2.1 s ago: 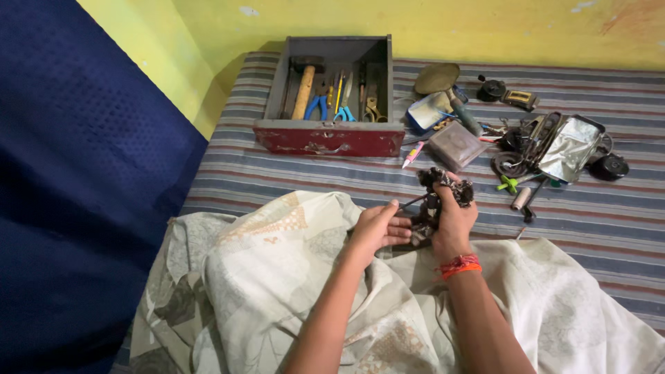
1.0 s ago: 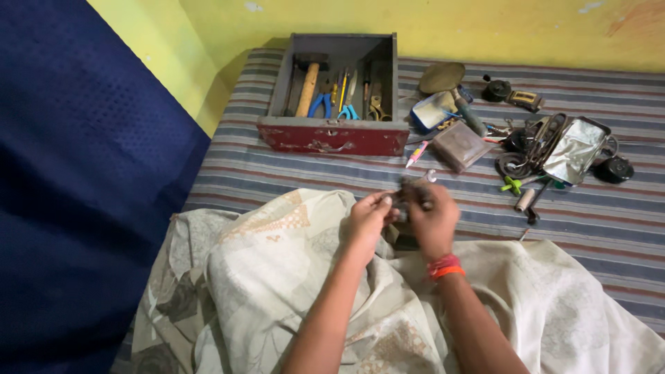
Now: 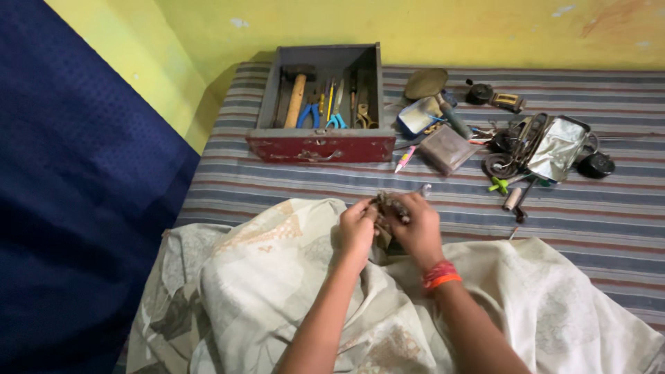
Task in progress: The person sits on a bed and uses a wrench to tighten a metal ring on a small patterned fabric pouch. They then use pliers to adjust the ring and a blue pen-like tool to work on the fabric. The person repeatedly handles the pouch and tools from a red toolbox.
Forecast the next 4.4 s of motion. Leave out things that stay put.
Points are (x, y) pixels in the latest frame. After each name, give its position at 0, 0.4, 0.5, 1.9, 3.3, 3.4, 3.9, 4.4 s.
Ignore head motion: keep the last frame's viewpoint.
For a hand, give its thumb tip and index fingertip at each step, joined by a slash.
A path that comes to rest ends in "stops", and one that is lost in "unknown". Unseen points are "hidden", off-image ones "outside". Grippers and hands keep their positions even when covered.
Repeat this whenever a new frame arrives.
dark patterned cloth: (391, 211) (393, 209) (416, 195) (387, 213) (391, 208) (387, 210) (382, 210) (404, 203)
small open-ended wrench: (405, 196) (404, 192) (392, 194) (407, 191) (377, 201) (373, 203) (359, 189) (391, 203)
left hand: (375, 205)/(382, 198) (374, 202)/(382, 197) (375, 203)/(383, 199) (372, 203)/(382, 197) (371, 194)/(374, 193) (368, 195)/(370, 193) (364, 209)/(364, 199) (385, 208)/(392, 208)
right hand: (391, 214)/(394, 197) (396, 208)/(400, 194) (409, 192)/(414, 183) (385, 216)/(390, 200) (384, 204)/(387, 198) (377, 210)/(381, 203) (378, 207)/(383, 203) (399, 198)/(400, 196)

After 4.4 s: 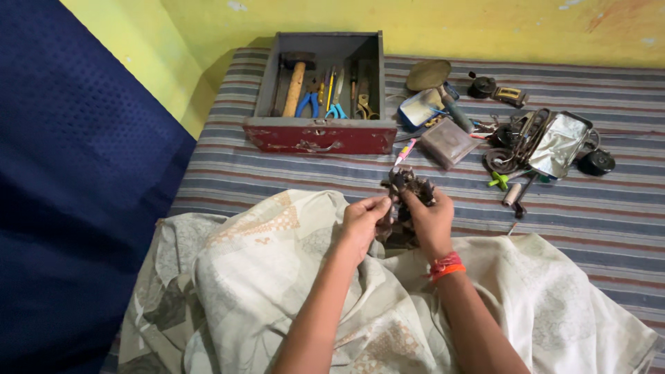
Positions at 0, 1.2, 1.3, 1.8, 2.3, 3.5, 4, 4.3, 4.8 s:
dark patterned cloth: (406, 197) (385, 205) (384, 212) (397, 209) (404, 197) (389, 207) (402, 206) (408, 197) (425, 192)
small open-ended wrench: (393, 197) (372, 201) (380, 190) (381, 191) (382, 192) (363, 177) (383, 182) (396, 212) (401, 206)
left hand: (387, 202)/(393, 202) (376, 211)/(379, 211) (374, 208)/(376, 210) (382, 208)/(384, 206) (376, 202)/(380, 201) (364, 197)/(368, 180) (377, 200)/(381, 192) (389, 207)/(393, 202) (397, 210)/(398, 208)
right hand: (401, 193)/(402, 190) (392, 204)/(392, 196) (384, 208)/(386, 201) (391, 203)/(391, 206) (397, 191)/(396, 191) (384, 204)/(385, 201) (396, 197)/(394, 196) (404, 191)/(403, 189) (417, 188)/(416, 182)

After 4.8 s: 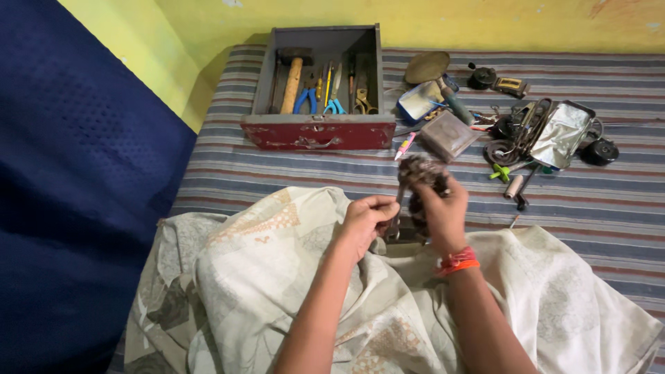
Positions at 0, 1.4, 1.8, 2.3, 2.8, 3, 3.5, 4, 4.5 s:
dark patterned cloth: (423, 187) (389, 206) (405, 193) (405, 194) (422, 187) (418, 190) (385, 202) (386, 203) (401, 190)
small open-ended wrench: (399, 202) (368, 175) (389, 211) (390, 214) (400, 205) (400, 205) (374, 173) (373, 175) (391, 209)
left hand: (395, 205)/(397, 203) (364, 199)/(367, 183) (386, 202)/(388, 197) (386, 203)/(388, 199) (397, 207)/(399, 200) (396, 205)/(398, 200) (368, 200)/(370, 187) (365, 196)/(370, 183) (386, 200)/(388, 196)
right hand: (415, 183)/(413, 176) (383, 206)/(382, 205) (400, 185)/(398, 186) (397, 189)/(396, 187) (414, 185)/(413, 179) (412, 185)/(412, 183) (381, 202)/(379, 200) (381, 203)/(378, 200) (400, 188)/(403, 180)

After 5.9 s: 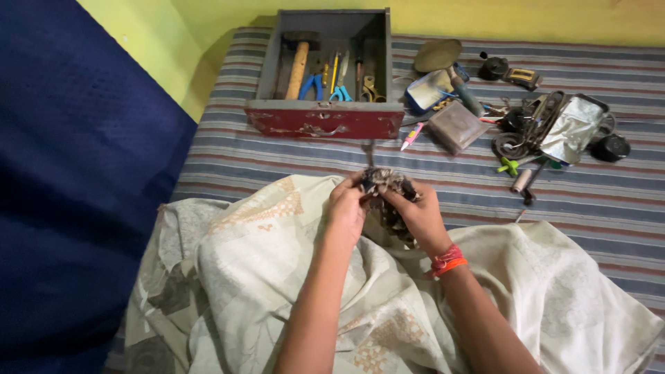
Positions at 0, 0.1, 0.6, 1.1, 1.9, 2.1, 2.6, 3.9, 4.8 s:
dark patterned cloth: (389, 193) (397, 188) (410, 183) (375, 205) (422, 176) (434, 168) (377, 198) (380, 198) (392, 190)
small open-ended wrench: (370, 164) (385, 176) (395, 200) (347, 166) (401, 195) (409, 193) (357, 163) (363, 164) (385, 170)
left hand: (365, 187)/(369, 172) (380, 187)/(382, 180) (389, 191)/(391, 185) (347, 173)/(347, 168) (396, 192)/(398, 187) (401, 200)/(404, 194) (352, 187)/(355, 169) (354, 190)/(360, 172) (372, 187)/(376, 180)
right hand: (385, 191)/(382, 191) (397, 182)/(394, 182) (409, 175)/(407, 174) (373, 207)/(369, 206) (416, 171)/(416, 167) (430, 166)/(429, 166) (378, 200)/(374, 199) (375, 200)/(372, 195) (387, 188)/(386, 181)

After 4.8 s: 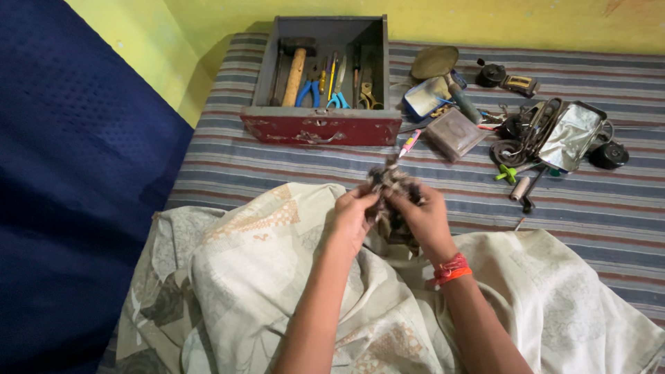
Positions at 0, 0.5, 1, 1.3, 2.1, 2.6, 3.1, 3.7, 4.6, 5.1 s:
dark patterned cloth: (395, 197) (418, 184) (421, 188) (437, 195) (420, 182) (410, 181) (408, 172) stops
small open-ended wrench: (388, 177) (403, 195) (391, 232) (390, 234) (364, 205) (344, 49) hidden hidden hidden hidden
left hand: (375, 193)/(379, 187) (397, 201)/(398, 194) (372, 198)/(365, 192) (387, 222)/(362, 211) (390, 224)/(386, 212) (346, 63)/(340, 64) (343, 68)/(338, 68) (341, 69)/(342, 68) (345, 81)/(340, 75) (346, 79)/(341, 76)
right hand: (391, 195)/(389, 188) (414, 184)/(416, 178) (422, 177)/(421, 176) (442, 180)/(444, 179) (415, 191)/(427, 186) (402, 201)/(414, 181) (398, 195)/(413, 174) stops

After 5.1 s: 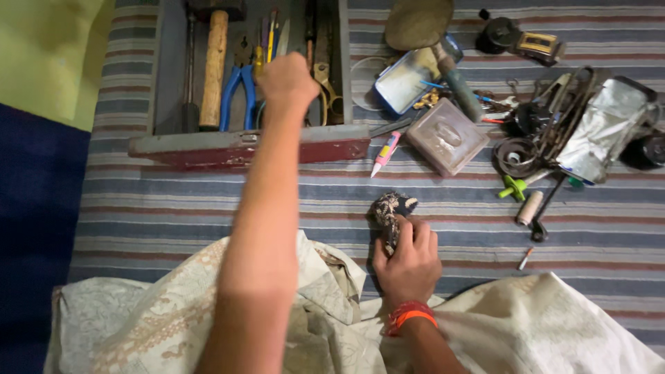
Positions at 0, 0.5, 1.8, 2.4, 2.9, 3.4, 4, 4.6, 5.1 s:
dark patterned cloth: (391, 215) (413, 201) (424, 204) (419, 196) (401, 239) (417, 226) (392, 240) (394, 237) (414, 228)
flat dark metal blade: (392, 127) (392, 127) hidden (467, 94) (343, 224) (374, 232) (362, 211) (366, 221) (377, 212)
left hand: (306, 83)/(299, 79) (396, 175)/(390, 140) (403, 128)/(400, 131) (462, 119)/(453, 102) (356, 226)/(346, 214) (348, 242)/(342, 231) (340, 228)/(342, 224) (345, 230)/(352, 223) (343, 229)/(349, 222)
right hand: (380, 238)/(396, 216) (407, 211)/(423, 194) (435, 173)/(439, 198) (425, 175)/(431, 192) (402, 224)/(392, 216) (419, 213)/(421, 206) (409, 219)/(408, 203) (389, 243)/(394, 230) (426, 212)/(426, 206)

